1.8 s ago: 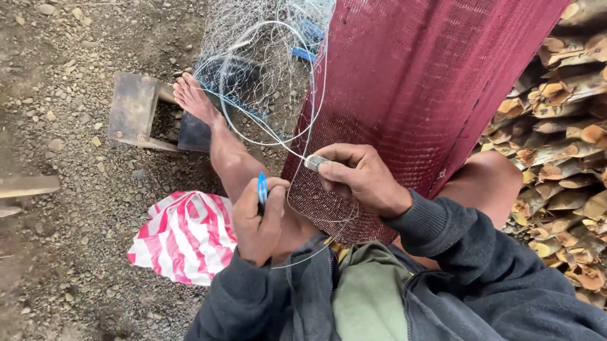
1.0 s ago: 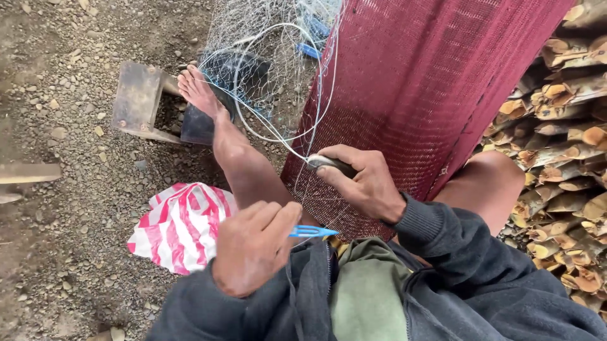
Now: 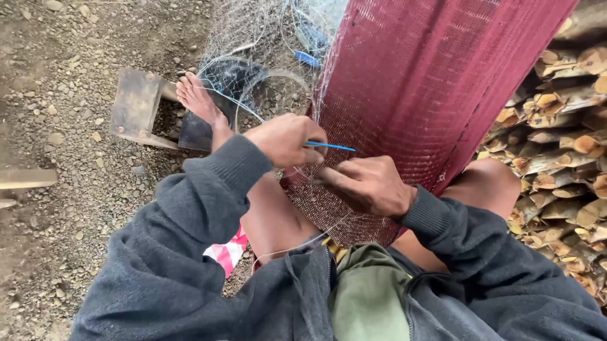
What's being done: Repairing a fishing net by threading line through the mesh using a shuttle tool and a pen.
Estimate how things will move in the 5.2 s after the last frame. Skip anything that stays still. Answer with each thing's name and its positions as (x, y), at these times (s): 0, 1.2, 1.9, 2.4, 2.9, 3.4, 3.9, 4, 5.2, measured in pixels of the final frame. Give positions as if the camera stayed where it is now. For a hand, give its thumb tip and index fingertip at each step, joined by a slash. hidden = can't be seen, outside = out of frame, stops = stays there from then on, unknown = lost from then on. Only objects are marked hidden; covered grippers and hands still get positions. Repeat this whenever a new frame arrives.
blue netting shuttle: (321, 145) hidden (274, 177) (300, 270) (357, 103) (332, 117) (286, 122) (278, 126) (279, 224)
grey oblong net weight: (319, 179) (349, 146) (338, 144) (325, 162) (315, 184) (310, 187) (316, 182) (319, 176) (312, 174)
fishing net with white line: (266, 49) (265, 53) (262, 57) (257, 69) (261, 47) (258, 50) (261, 57) (261, 57) (258, 69)
left hand: (321, 148)/(320, 152) (301, 160)/(328, 136) (275, 179)/(281, 163) (299, 245)/(299, 239) (341, 101)/(337, 106) (325, 122)/(321, 112) (306, 159)/(312, 162) (301, 163)/(312, 162) (281, 229)/(288, 218)
right hand: (333, 181)/(323, 173) (335, 152)/(329, 138) (333, 148)/(326, 138) (318, 166)/(313, 157) (319, 191)/(314, 178) (321, 191)/(312, 182) (320, 186)/(317, 184) (319, 182)/(316, 181) (312, 176)/(304, 171)

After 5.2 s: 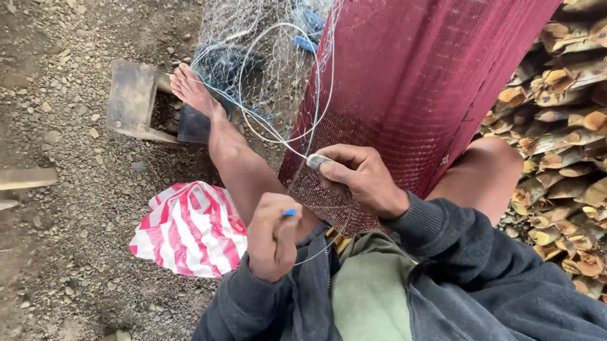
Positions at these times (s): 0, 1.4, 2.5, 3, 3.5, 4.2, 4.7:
blue netting shuttle: (288, 214) (278, 99) (305, 170) (304, 179) (285, 176) (248, 204) (276, 203)
grey oblong net weight: (319, 163) (320, 170) (317, 162) (336, 185) (305, 182) (272, 211) (291, 212)
fishing net with white line: (261, 55) (262, 42) (260, 53) (263, 61) (264, 58) (253, 84) (270, 90)
left hand: (291, 219)/(298, 208) (321, 138)/(325, 150) (325, 208)/(334, 201) (291, 208)/(301, 198) (282, 217)/(290, 212) (219, 245)/(222, 232) (263, 235)/(269, 232)
right hand: (320, 165)/(310, 160) (325, 173)/(321, 164) (321, 161)/(311, 155) (323, 168)/(313, 163) (302, 171)/(293, 159) (270, 213)/(259, 203) (289, 212)/(279, 201)

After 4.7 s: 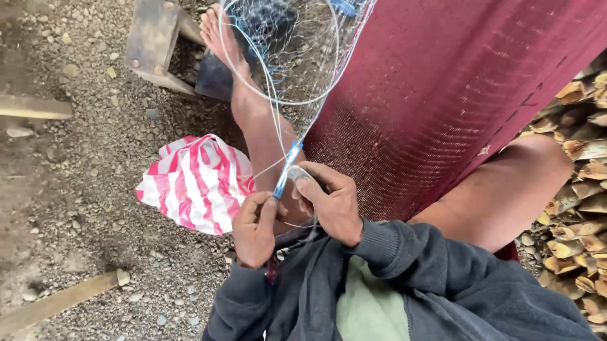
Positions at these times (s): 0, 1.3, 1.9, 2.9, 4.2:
blue netting shuttle: (287, 170) (326, 172) (317, 155) (247, 154) (293, 230)
grey oblong net weight: (302, 180) (361, 147) (361, 142) (368, 139) (325, 144)
fishing net with white line: (299, 43) (309, 10) (305, 11) (309, 13) (286, 19)
left hand: (270, 201)/(276, 198) (320, 119)/(325, 108) (308, 164)/(321, 151) (231, 154)/(238, 146) (292, 192)/(295, 186)
right hand: (300, 180)/(292, 167) (353, 138)/(341, 128) (359, 135)/(347, 126) (364, 133)/(357, 123) (313, 148)/(308, 133)

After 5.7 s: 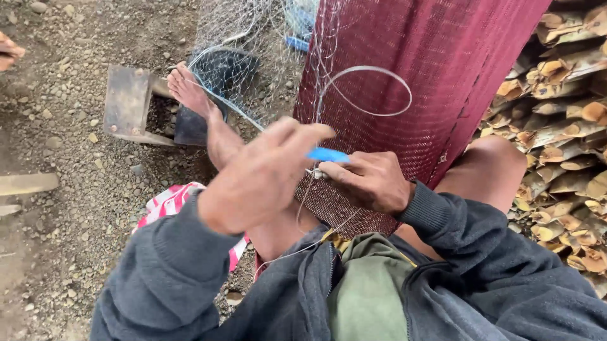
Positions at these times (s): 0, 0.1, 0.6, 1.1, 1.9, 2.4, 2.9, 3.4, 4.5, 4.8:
blue netting shuttle: (322, 154) (341, 175) (325, 177) (313, 179) (282, 258) (297, 325) (426, 173) (351, 54) (291, 141) (344, 175)
grey oblong net weight: (321, 174) (320, 175) (318, 176) (321, 164) (334, 157) (324, 165) (318, 173) (312, 181) (315, 182) (318, 176)
fishing net with white line: (258, 52) (257, 53) (255, 56) (254, 50) (254, 50) (249, 60) (248, 57) (251, 56) (251, 61) (250, 64)
left hand: (310, 154)/(330, 135) (328, 164)/(353, 138) (305, 162)/(308, 152) (300, 166)/(312, 135) (293, 238)/(300, 230) (316, 308)/(328, 294) (403, 188)/(371, 188) (353, 64)/(346, 85) (302, 146)/(309, 145) (343, 172)/(354, 168)
right hand: (334, 178)/(325, 171) (336, 179)/(329, 176) (321, 183)/(315, 177) (315, 169)/(305, 158) (326, 147)/(314, 147) (313, 171)/(310, 154) (316, 188)/(317, 184) (323, 185)/(318, 173) (320, 186)/(312, 174) (328, 191)/(322, 186)

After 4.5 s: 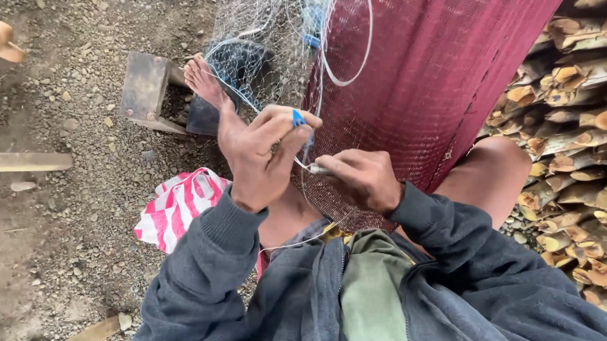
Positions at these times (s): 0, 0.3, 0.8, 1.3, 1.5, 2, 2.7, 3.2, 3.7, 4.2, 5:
blue netting shuttle: (300, 123) (350, 158) (311, 148) (306, 149) (297, 152) (269, 200) (354, 261) (305, 251) (307, 235) (310, 197) (305, 184)
grey oblong net weight: (321, 170) (324, 164) (329, 156) (322, 157) (322, 156) (330, 155) (322, 166) (327, 168) (327, 165) (318, 164) (317, 157)
left hand: (311, 128)/(317, 129) (349, 155)/(360, 152) (313, 143)/(312, 141) (293, 156)/(312, 141) (285, 166)/(306, 143) (277, 208)/(277, 191) (343, 259)/(343, 246) (298, 247)/(300, 235) (293, 233)/(312, 224) (296, 212)/(302, 188) (300, 193)/(306, 179)
right hand: (326, 174)/(318, 162) (333, 180)/(328, 176) (325, 163)/(319, 147) (322, 160)/(314, 156) (320, 157)/(310, 150) (327, 152)/(318, 143) (317, 169)/(313, 157) (324, 152)/(310, 153) (322, 151)/(312, 142) (318, 149)/(311, 135) (319, 147)/(314, 128)

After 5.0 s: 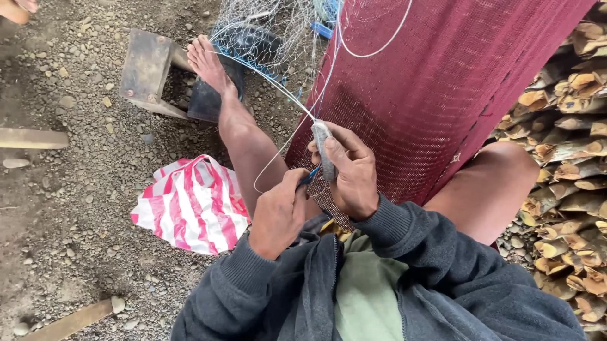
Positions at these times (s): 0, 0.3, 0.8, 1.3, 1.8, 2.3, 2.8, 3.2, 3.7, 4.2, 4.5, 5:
blue netting shuttle: (308, 178) (312, 178) (310, 168) (298, 169) (309, 176) (312, 140) (303, 143) (332, 173) (338, 131) (315, 105) (293, 97) (284, 82)
grey oblong net weight: (323, 151) (329, 145) (325, 148) (326, 153) (325, 156) (324, 160) (329, 155) (329, 159) (328, 160) (325, 161) (327, 160) (330, 165)
fishing net with white line: (272, 38) (275, 36) (273, 36) (275, 37) (276, 38) (273, 35) (280, 31) stops
left hand: (302, 186)/(309, 173) (305, 186)/(312, 176) (303, 175)/(307, 170) (294, 172)/(306, 157) (310, 177)/(314, 168) (298, 113)/(311, 114) (287, 140)/(294, 133) (327, 200)/(339, 207) (317, 153)/(321, 150) (287, 116)/(290, 108) (256, 75)/(265, 68) (278, 78)/(290, 79)
right hand: (325, 141)/(322, 120) (329, 136)/(326, 116) (325, 141)/(323, 121) (329, 142)/(324, 123) (325, 145)/(321, 129) (323, 144)/(315, 134) (329, 136)/(317, 128) (326, 136)/(314, 129) (325, 134)/(313, 131) (324, 144)/(313, 137) (327, 144)/(316, 135) (329, 152)/(317, 145)

